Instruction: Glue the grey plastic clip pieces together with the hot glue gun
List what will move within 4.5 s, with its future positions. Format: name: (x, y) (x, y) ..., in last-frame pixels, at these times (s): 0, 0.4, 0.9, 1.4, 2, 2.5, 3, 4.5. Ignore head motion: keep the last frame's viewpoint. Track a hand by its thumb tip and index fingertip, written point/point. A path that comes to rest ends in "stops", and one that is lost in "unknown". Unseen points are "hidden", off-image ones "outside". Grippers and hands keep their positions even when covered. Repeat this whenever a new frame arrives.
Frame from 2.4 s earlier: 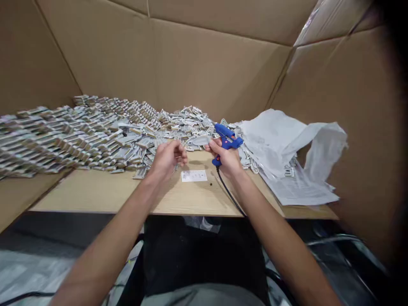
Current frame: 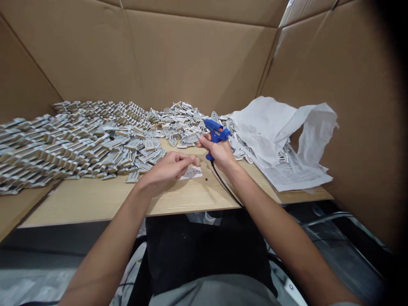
blue hot glue gun: (216, 133) (216, 132) (213, 133) (209, 135) (212, 133) (213, 133) (208, 134) (210, 134)
left hand: (200, 158)/(201, 168) (186, 153)/(188, 155) (182, 147)/(177, 129) (177, 131)/(182, 139) (181, 137)/(182, 146) (179, 144)/(176, 142) (186, 146)/(185, 147) (181, 143)/(173, 141)
right hand: (197, 136)/(208, 141) (196, 136)/(208, 142) (196, 138)/(204, 143) (191, 141)/(200, 147) (196, 139)/(203, 143) (195, 138)/(206, 143) (190, 143)/(203, 146) (191, 142)/(201, 147)

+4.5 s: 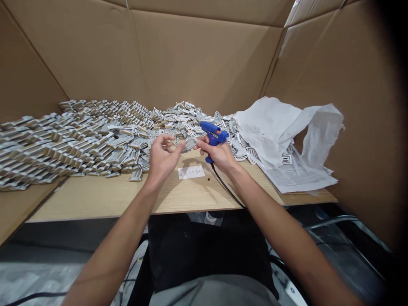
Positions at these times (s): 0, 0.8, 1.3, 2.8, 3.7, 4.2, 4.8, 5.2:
blue hot glue gun: (214, 134) (202, 141) (214, 132) (216, 131) (213, 133) (208, 138) (217, 132) (215, 133)
grey plastic clip piece: (189, 144) (184, 144) (153, 129) hidden hidden hidden hidden hidden
left hand: (184, 143)/(177, 141) (187, 139)/(188, 146) (158, 135)/(154, 136) (183, 140)/(186, 134) (186, 139)/(185, 139) (192, 139)/(192, 140) (182, 134)/(188, 141) (176, 135)/(178, 152)
right hand: (195, 142)/(204, 147) (187, 153)/(191, 146) (197, 137)/(206, 144) (200, 131)/(206, 148) (194, 142)/(197, 146) (187, 148)/(200, 152) (198, 140)/(208, 142) (197, 141)/(208, 142)

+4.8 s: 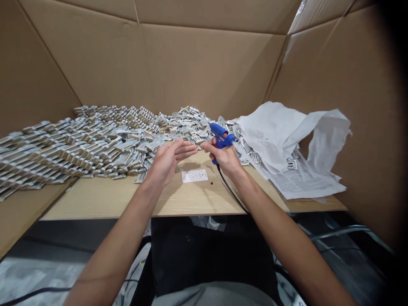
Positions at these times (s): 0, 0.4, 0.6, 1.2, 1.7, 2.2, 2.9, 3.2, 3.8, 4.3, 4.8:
blue hot glue gun: (221, 137) (218, 137) (222, 136) (217, 138) (213, 140) (211, 142) (215, 140) stops
left hand: (186, 139)/(192, 145) (180, 139)/(182, 156) (177, 135)/(180, 151) (183, 139)/(181, 141) (201, 155)/(200, 151) (201, 152)/(200, 150) (189, 142)/(187, 143) (190, 142)/(188, 145) (191, 146)/(187, 143) (190, 144)/(186, 142) (191, 148)/(185, 142)
right hand: (202, 144)/(211, 146) (201, 145)/(211, 146) (201, 144)/(213, 144) (198, 147)/(209, 148) (195, 150)/(204, 152) (196, 148)/(204, 150) (199, 146)/(206, 148) (199, 147)/(207, 148) stops

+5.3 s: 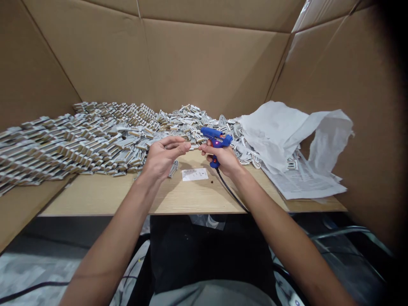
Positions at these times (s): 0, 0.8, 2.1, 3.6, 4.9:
blue hot glue gun: (215, 139) (215, 140) (204, 152) (200, 164) (201, 164)
left hand: (192, 145)/(185, 142) (183, 134)/(187, 139) (181, 138)/(179, 146) (197, 169)/(196, 164) (194, 168)/(196, 162)
right hand: (199, 148)/(207, 147) (198, 148)/(207, 148) (203, 163)/(206, 155) (169, 286)/(159, 267) (199, 233)/(199, 228)

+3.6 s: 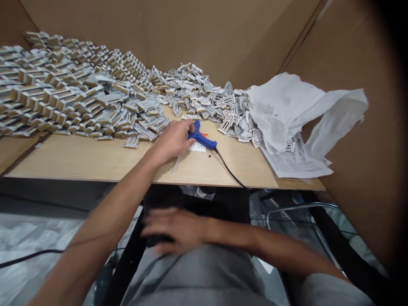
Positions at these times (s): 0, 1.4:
right hand: (161, 243)/(151, 229) (190, 202)/(190, 198)

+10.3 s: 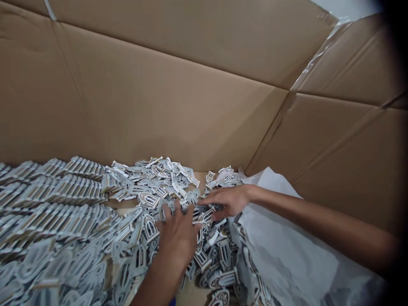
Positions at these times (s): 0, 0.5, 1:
right hand: (215, 221)/(199, 212) (217, 188)/(207, 190) (233, 200)/(216, 202)

